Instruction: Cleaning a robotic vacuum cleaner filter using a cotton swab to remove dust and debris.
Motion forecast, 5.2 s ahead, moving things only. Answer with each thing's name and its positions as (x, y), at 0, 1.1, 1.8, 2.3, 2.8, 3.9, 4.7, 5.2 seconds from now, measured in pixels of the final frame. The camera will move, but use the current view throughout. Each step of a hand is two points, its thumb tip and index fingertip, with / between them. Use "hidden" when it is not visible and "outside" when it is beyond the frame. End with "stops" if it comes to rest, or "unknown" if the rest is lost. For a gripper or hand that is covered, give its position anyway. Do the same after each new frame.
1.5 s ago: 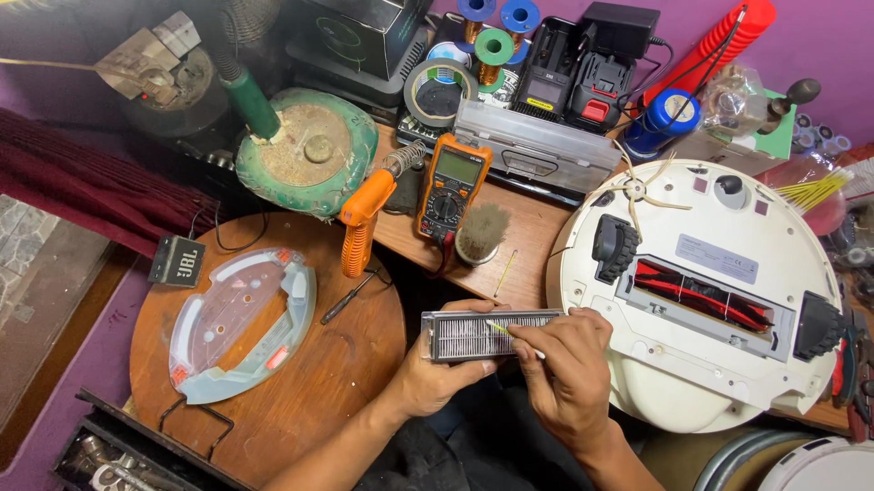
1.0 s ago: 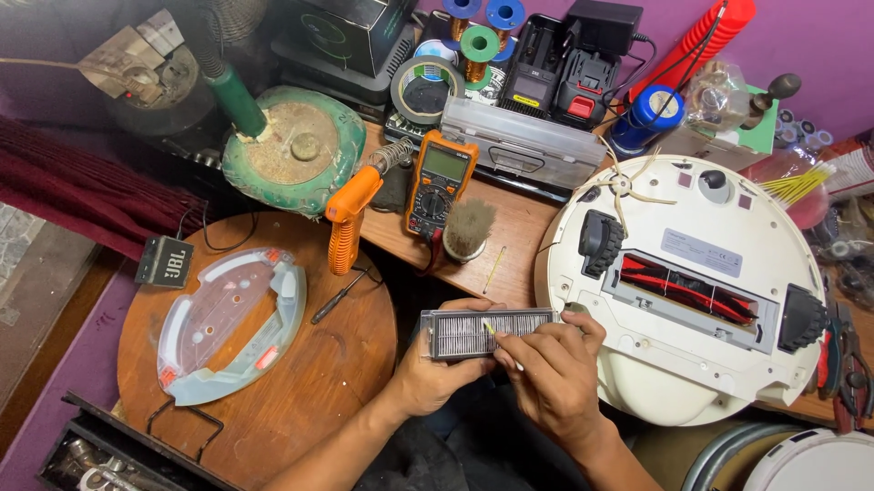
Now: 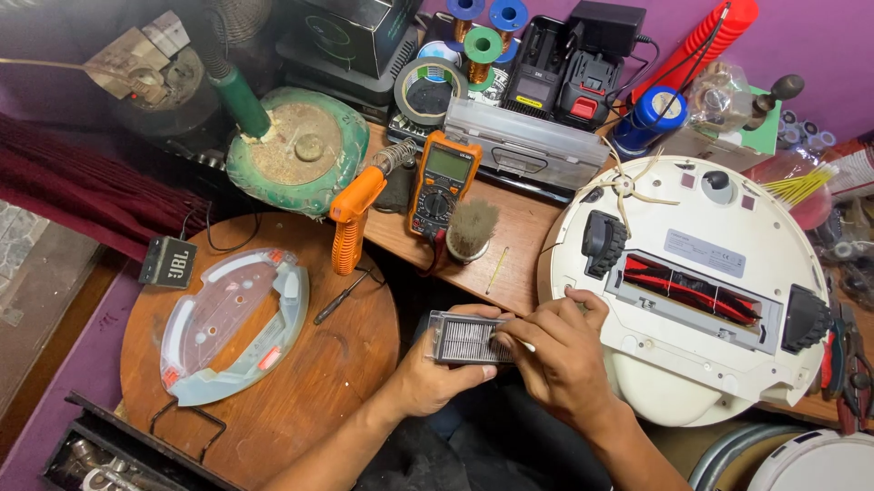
rectangular pleated vacuum filter: (489, 340) (491, 329) (491, 329) (490, 327) (489, 328) (491, 333) (492, 358) (492, 351)
yellow-stemmed cotton swab: (516, 338) (531, 343) (509, 353) (515, 343) (509, 352) (516, 343) (534, 371) (523, 358)
left hand: (494, 371)/(498, 316) (493, 360)/(490, 304) (496, 357)/(491, 303) (495, 356)/(490, 300) (499, 356)/(491, 303) (497, 362)/(493, 305) (500, 397)/(505, 330) (497, 383)/(505, 324)
right hand: (501, 333)/(502, 326) (518, 340)/(515, 333) (508, 341)/(503, 329) (500, 340)/(498, 334) (498, 350)/(496, 343) (501, 342)/(498, 337) (518, 373)/(513, 360) (514, 347)/(508, 334)

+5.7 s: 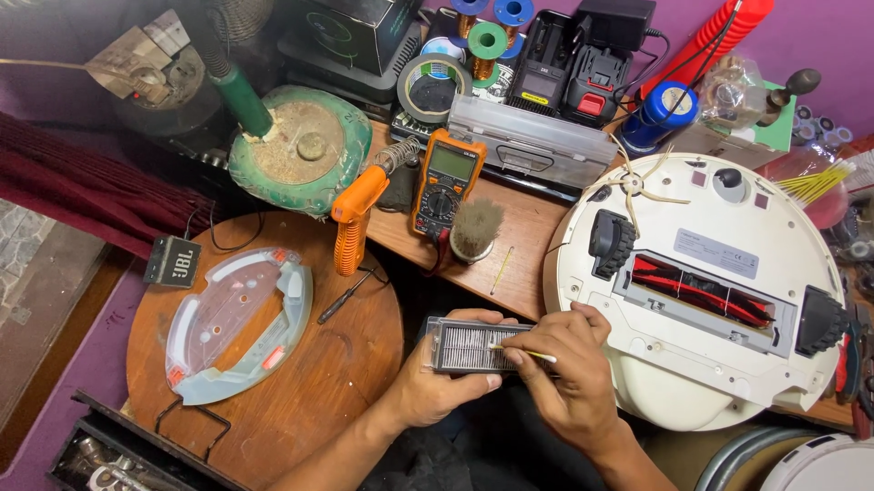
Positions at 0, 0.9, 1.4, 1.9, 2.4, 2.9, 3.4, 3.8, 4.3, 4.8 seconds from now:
right hand: (510, 353)/(505, 349) (502, 353)/(498, 345) (499, 347)/(501, 346) (506, 349)/(505, 352) (508, 347)/(506, 346) (501, 350)/(500, 342) (497, 346)/(495, 340) (527, 351)/(519, 354) (506, 371)/(500, 360) (505, 356)/(497, 344)

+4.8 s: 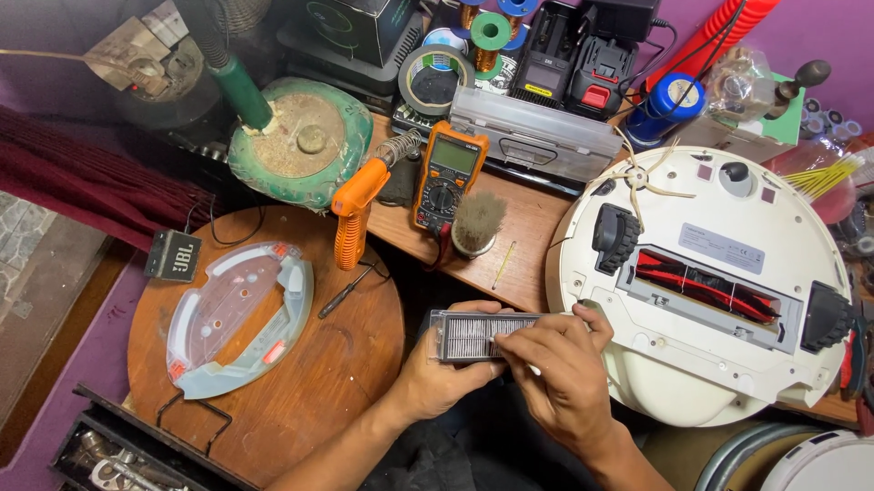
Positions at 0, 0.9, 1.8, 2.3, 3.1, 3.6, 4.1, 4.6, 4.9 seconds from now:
rectangular pleated vacuum filter: (494, 337) (495, 337) (499, 342) (543, 356) (537, 355) stops
yellow-stemmed cotton swab: (518, 357) (517, 351) (520, 357) (581, 359) (572, 352) (564, 350) (562, 357) (572, 352) (568, 361)
left hand: (503, 368)/(498, 310) (502, 371)/(503, 313) (505, 376)/(511, 320) (542, 391)/(550, 329) (540, 390)/(550, 329) (532, 392)/(542, 333) (530, 391)/(541, 330) stops
right hand: (507, 352)/(500, 340) (506, 346)/(501, 336) (510, 359)/(501, 358) (565, 363)/(564, 350) (558, 353)/(555, 346) (551, 346)/(549, 340) (549, 359)/(544, 354) (557, 356)/(552, 347) (553, 365)/(551, 354)

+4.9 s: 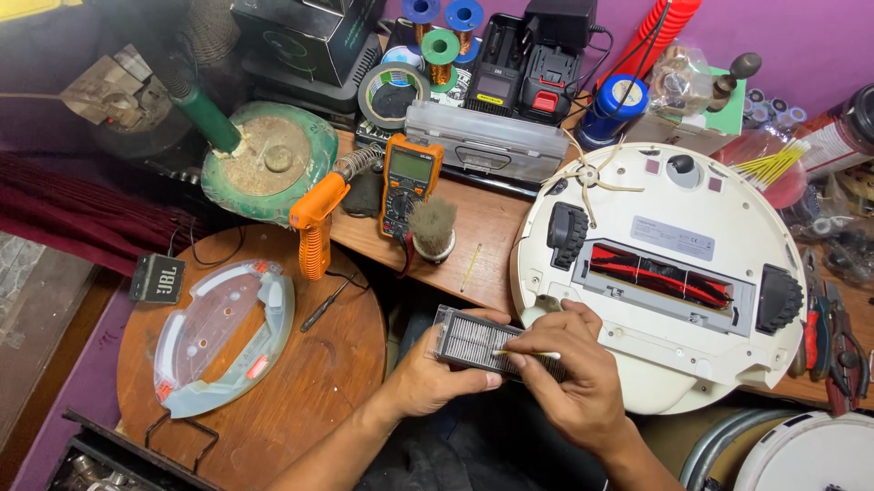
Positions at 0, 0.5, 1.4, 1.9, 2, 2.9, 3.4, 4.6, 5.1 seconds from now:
rectangular pleated vacuum filter: (497, 346) (493, 341) (501, 361) (501, 382) (491, 366) (466, 369) (460, 366) (435, 377) (437, 378)
yellow-stemmed cotton swab: (527, 353) (513, 359) (587, 345) (579, 360) (569, 353) (501, 357) (498, 355) (511, 387) hidden
left hand: (498, 382)/(506, 322) (499, 377)/(501, 317) (495, 397)/(508, 330) (489, 419)/(504, 335) (483, 400)/(493, 319) (454, 354)/(491, 316) (446, 326)/(500, 323) (334, 309)/(427, 288) (336, 310)/(420, 288)
right hand: (514, 358)/(511, 348) (508, 351)/(501, 343) (572, 351)/(574, 305) (597, 377)/(569, 355) (575, 372)/(555, 346) (496, 364)/(488, 347) (490, 358)/(488, 348) (468, 388)/(467, 390) (470, 384)/(472, 389)

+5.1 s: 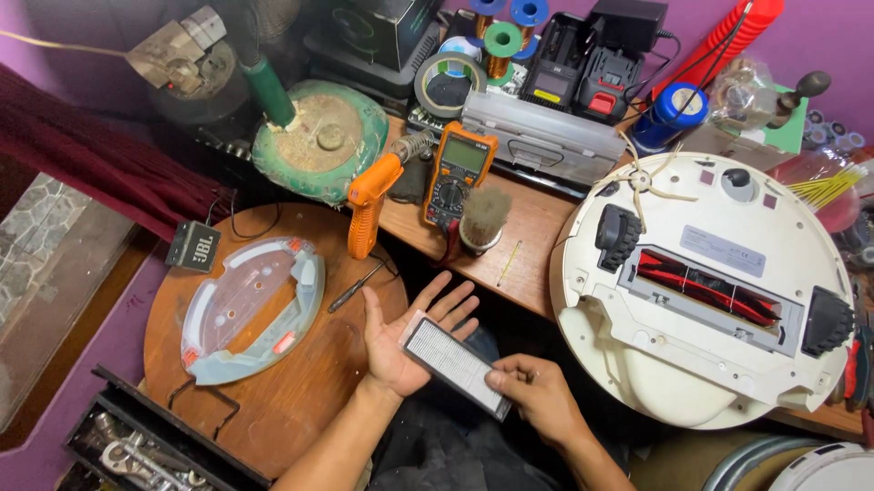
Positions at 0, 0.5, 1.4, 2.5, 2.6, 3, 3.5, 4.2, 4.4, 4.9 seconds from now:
rectangular pleated vacuum filter: (457, 366) (476, 351) (454, 344) (503, 348) (509, 349) (511, 349) (511, 349) (509, 345) stops
yellow-stemmed cotton swab: hidden hidden (552, 383) (587, 354) (576, 349) (552, 352) (540, 361) (537, 348) (548, 337) (541, 354)
left hand: (365, 287)/(450, 274) (484, 372)/(477, 293) (360, 283)/(444, 271) (503, 375)/(509, 307) (508, 382)/(510, 313) (521, 388)/(515, 323) (522, 386)/(517, 324) (521, 381)/(516, 323) (522, 386)/(517, 324) (524, 379)/(514, 319)
right hand: (488, 376)/(489, 380) (486, 379)/(506, 332) (511, 364)/(512, 365) (602, 348)/(569, 343) (576, 355)/(559, 347) (546, 359)/(541, 346) (529, 368)/(522, 352) (529, 353)/(524, 338) (540, 344)/(536, 334) (536, 360)/(530, 346)

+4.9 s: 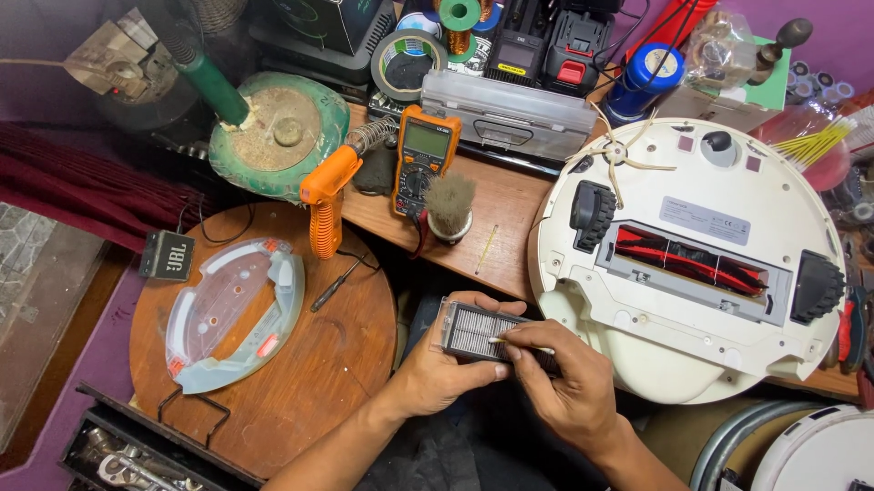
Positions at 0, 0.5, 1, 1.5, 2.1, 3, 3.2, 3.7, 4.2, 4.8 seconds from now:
yellow-stemmed cotton swab: (522, 345) (489, 341) (482, 368) (479, 359) (497, 363) (520, 363) (521, 358) (529, 355) (533, 342) (524, 346)
left hand: (506, 371)/(493, 311) (502, 352)/(475, 301) (500, 372)/(465, 320) (500, 359)/(460, 309) (500, 366)/(473, 311) (506, 366)/(496, 306) (506, 364)/(497, 305) (504, 366)/(497, 306) (511, 369)/(505, 305) (504, 371)/(500, 307)
right hand: (516, 351)/(510, 338) (492, 368)/(493, 347) (490, 400)/(491, 394) (487, 394)/(491, 387) (491, 371)/(491, 350) (513, 359)/(504, 343) (510, 352)/(505, 337) (522, 357)/(512, 355) (525, 337)/(520, 325) (514, 344)/(510, 332)

